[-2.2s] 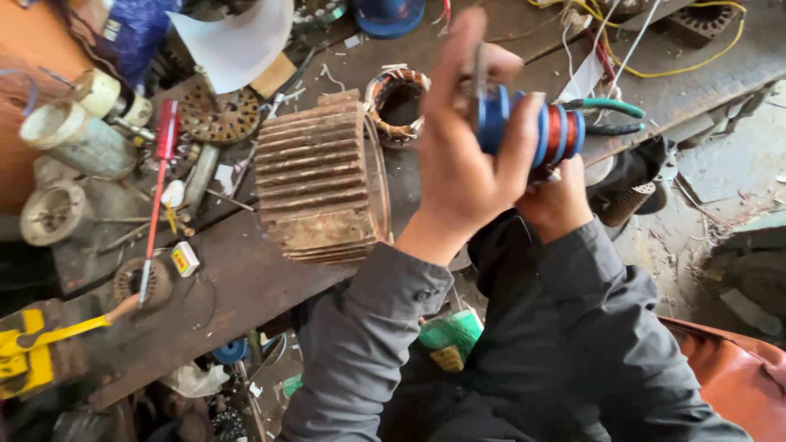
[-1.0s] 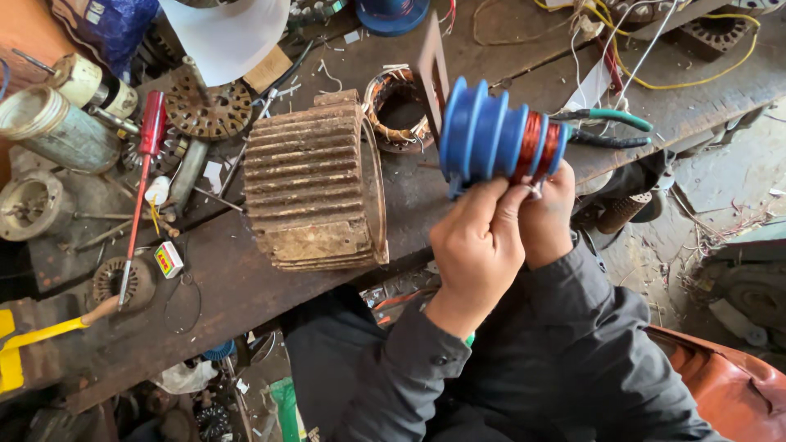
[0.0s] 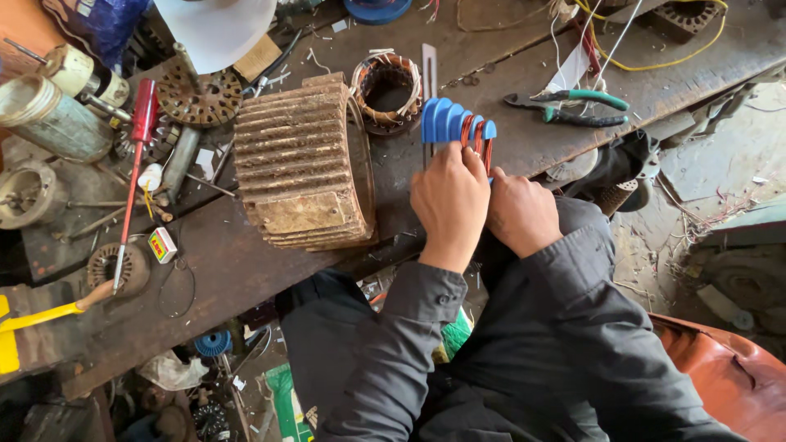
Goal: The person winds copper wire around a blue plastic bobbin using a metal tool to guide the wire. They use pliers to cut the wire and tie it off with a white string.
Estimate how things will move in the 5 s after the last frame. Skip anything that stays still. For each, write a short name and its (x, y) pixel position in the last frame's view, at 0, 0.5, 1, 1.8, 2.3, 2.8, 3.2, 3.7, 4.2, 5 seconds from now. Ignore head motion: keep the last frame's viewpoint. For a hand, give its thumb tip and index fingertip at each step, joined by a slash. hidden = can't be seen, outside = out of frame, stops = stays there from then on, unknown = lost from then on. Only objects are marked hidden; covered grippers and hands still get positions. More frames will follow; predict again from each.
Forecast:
blue stepped bobbin with copper coils: (459, 133) (479, 139) (475, 126) (485, 133) (480, 152) (479, 147) (476, 144) (476, 142) (466, 147) (471, 142)
white string: (618, 41) (618, 41) (618, 41) (618, 41) (618, 41) (618, 41) (619, 18) (652, 7) (582, 200) (648, 116)
left hand: (470, 147)/(464, 159) (479, 143)/(476, 148) (484, 137)/(480, 144) (492, 141)/(485, 141) (496, 154)/(489, 155) (496, 156)/(490, 154) (497, 156)/(491, 153) (493, 156)/(488, 153) (485, 155)/(476, 152) (491, 154)/(480, 153)
right hand: (489, 199)/(498, 189) (582, 107)/(585, 103) (492, 127)/(487, 109) (503, 119)/(501, 114) (490, 129)/(491, 122) (493, 125)/(495, 116) (616, 47)/(607, 32) outside outside (544, 119)/(551, 119)

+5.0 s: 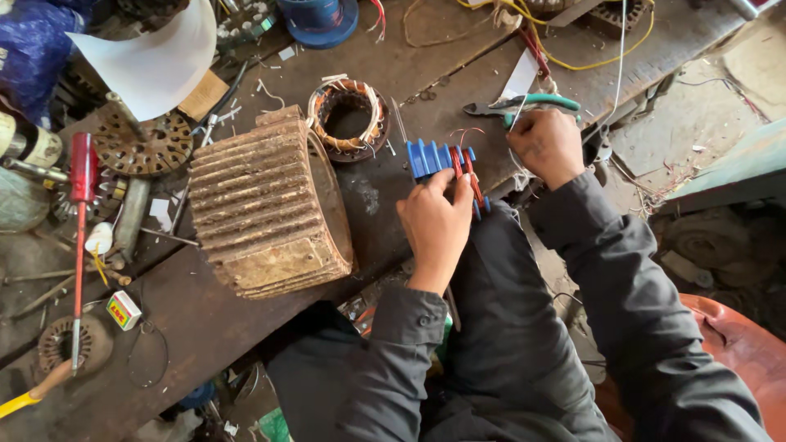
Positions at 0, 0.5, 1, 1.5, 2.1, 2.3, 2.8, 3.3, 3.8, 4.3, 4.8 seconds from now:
blue stepped bobbin with copper coils: (445, 167) (444, 178) (442, 178) (443, 183) (441, 177) (438, 185) (440, 171) (445, 166) stops
white string: (608, 117) (594, 147) (553, 208) (568, 210) (539, 205) (539, 214) (529, 224) (542, 198) (544, 199) (545, 194) (551, 189)
right hand: (511, 131)/(517, 130) (626, 178)/(630, 173) (612, 351)/(591, 340) (582, 395)/(559, 390) (560, 368)/(553, 340) (536, 381)/(529, 356) (508, 367)/(502, 342) (501, 352)/(496, 335) (507, 353)/(495, 335) (508, 356)/(502, 335) (512, 352)/(510, 337)

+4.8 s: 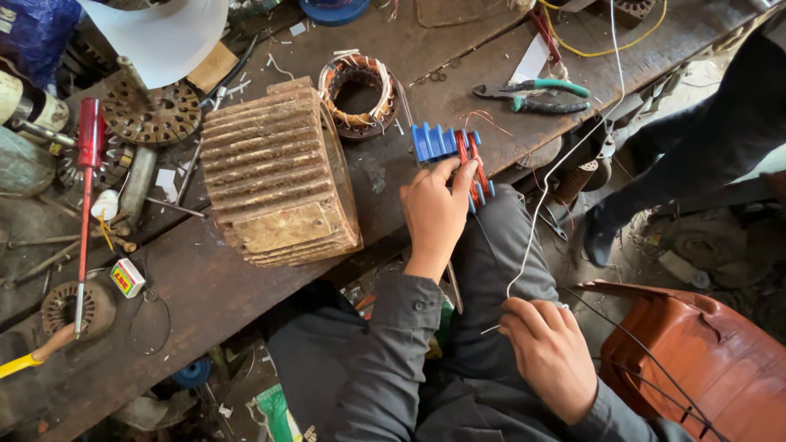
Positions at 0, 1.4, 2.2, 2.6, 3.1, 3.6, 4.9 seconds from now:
blue stepped bobbin with copper coils: (451, 151) (446, 149) (446, 149) (446, 151) (446, 150) (437, 145) (431, 142)
white string: (549, 178) (515, 239) (513, 251) (516, 259) (513, 257) (505, 257) (501, 274)
left hand: (473, 164)/(463, 164) (471, 163)/(459, 166) (469, 167)/(462, 164) (460, 175)/(461, 166) (452, 170)/(447, 167) (461, 179)/(460, 168) (459, 166)/(459, 146)
right hand: (505, 336)/(504, 322) (490, 149)/(493, 147) (472, 157)/(469, 153) (472, 160)/(467, 154) (473, 160)/(469, 158) (469, 159)/(470, 157) (465, 179)/(459, 172)

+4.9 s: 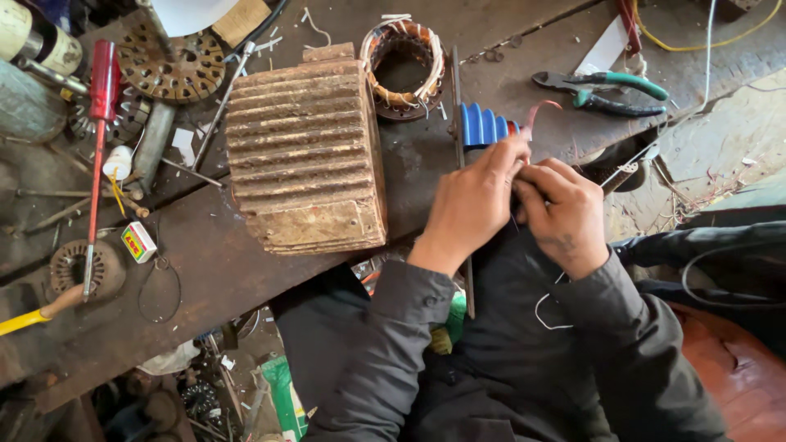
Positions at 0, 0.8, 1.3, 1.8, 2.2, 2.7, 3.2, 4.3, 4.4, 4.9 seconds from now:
blue stepped bobbin with copper coils: (489, 133) (492, 150) (495, 138) (496, 137) (493, 137) (496, 134) (493, 135) (501, 146) stops
white string: (547, 297) (557, 280) (552, 249) (543, 234) (541, 300) (552, 250) (553, 264) (544, 297) (515, 168) (519, 182)
left hand: (518, 167)/(524, 144) (518, 170)/(523, 159) (522, 159)/(520, 149) (525, 157)/(518, 151) (523, 156)/(516, 149) (521, 159)/(522, 147) (517, 162)/(511, 157) (501, 155)/(491, 116) (498, 154)/(490, 117) (497, 154)/(490, 135)
right hand: (521, 182)/(515, 172) (531, 170)/(527, 165) (542, 162)/(540, 158) (536, 167)/(531, 160) (531, 168)/(526, 160) (544, 166)/(531, 164) (540, 164)/(530, 166) (534, 174)/(534, 168) (534, 178)/(539, 169) (540, 197)/(553, 189)

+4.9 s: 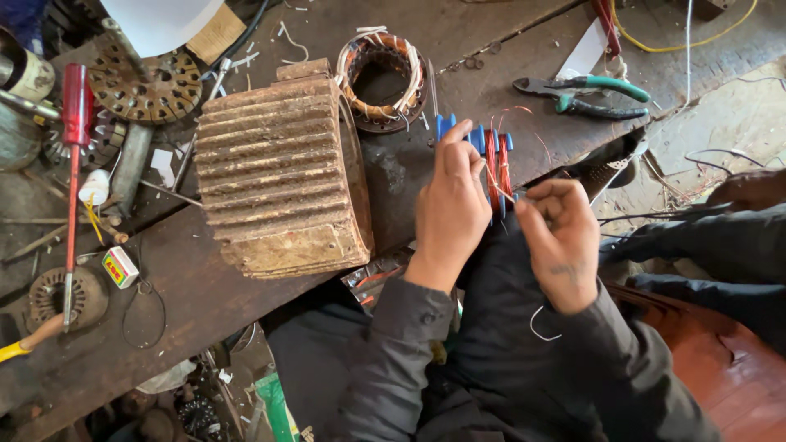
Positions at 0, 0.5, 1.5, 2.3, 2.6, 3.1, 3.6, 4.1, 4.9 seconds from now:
blue stepped bobbin with copper coils: (481, 157) (477, 167) (476, 171) (482, 173) (480, 164) (474, 169) (480, 176) (483, 202) (480, 212)
white string: (501, 190) (490, 224) (502, 231) (476, 259) (481, 256) (477, 263) (481, 261) (487, 286) (613, 291)
left hand: (477, 162)/(469, 144) (459, 168)/(452, 172) (465, 180)/(457, 180) (473, 189)/(462, 175) (469, 161)/(457, 162) (462, 182)/(469, 186) (453, 160)/(465, 177) (450, 178)/(459, 198) (596, 377)/(590, 370)
right hand: (523, 204)/(536, 195) (501, 253)/(509, 238) (501, 229)/(496, 214) (509, 167)/(514, 165) (508, 164)/(516, 160) (525, 149)/(519, 147) (534, 145)/(535, 150) (521, 172)/(524, 173) (522, 231)/(518, 217)

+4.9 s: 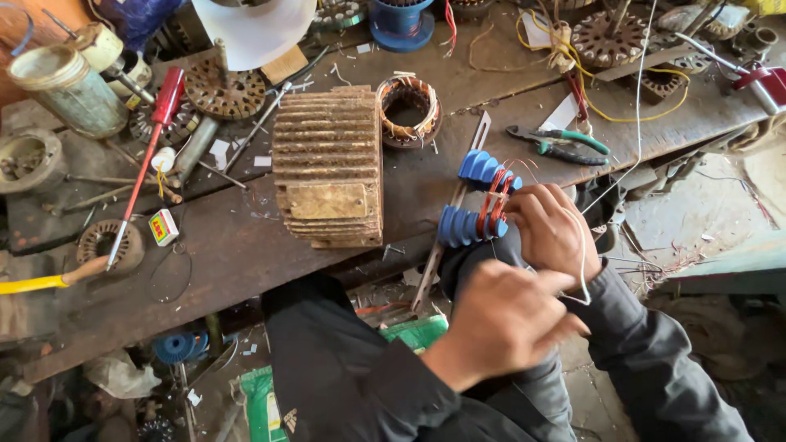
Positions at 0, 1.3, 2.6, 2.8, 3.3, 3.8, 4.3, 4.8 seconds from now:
blue stepped bobbin with copper coils: (480, 200) (495, 187) (490, 194) (473, 181) (465, 197) (464, 192) (456, 184) (466, 191)
white string: (582, 252) (539, 189) (603, 180) (581, 238) (548, 297) (536, 236) (521, 220) (527, 228)
green-handled cutting pliers: (559, 144) (559, 144) (559, 144) (559, 144) (559, 144) (559, 144) (552, 127) (566, 225)
left hand: (568, 311)/(563, 303) (490, 177)/(479, 179) (472, 174)/(475, 181) (454, 170)/(459, 176) (448, 181)/(453, 180) (456, 185)/(440, 163) (436, 181)/(434, 166) (443, 187)/(433, 176)
right hand: (514, 217)/(510, 204) (545, 177)/(534, 168) (554, 175)/(539, 175) (481, 221)/(479, 213) (546, 315)/(532, 289) (602, 141)/(611, 126) (566, 136)/(575, 135) (610, 241)/(575, 263)

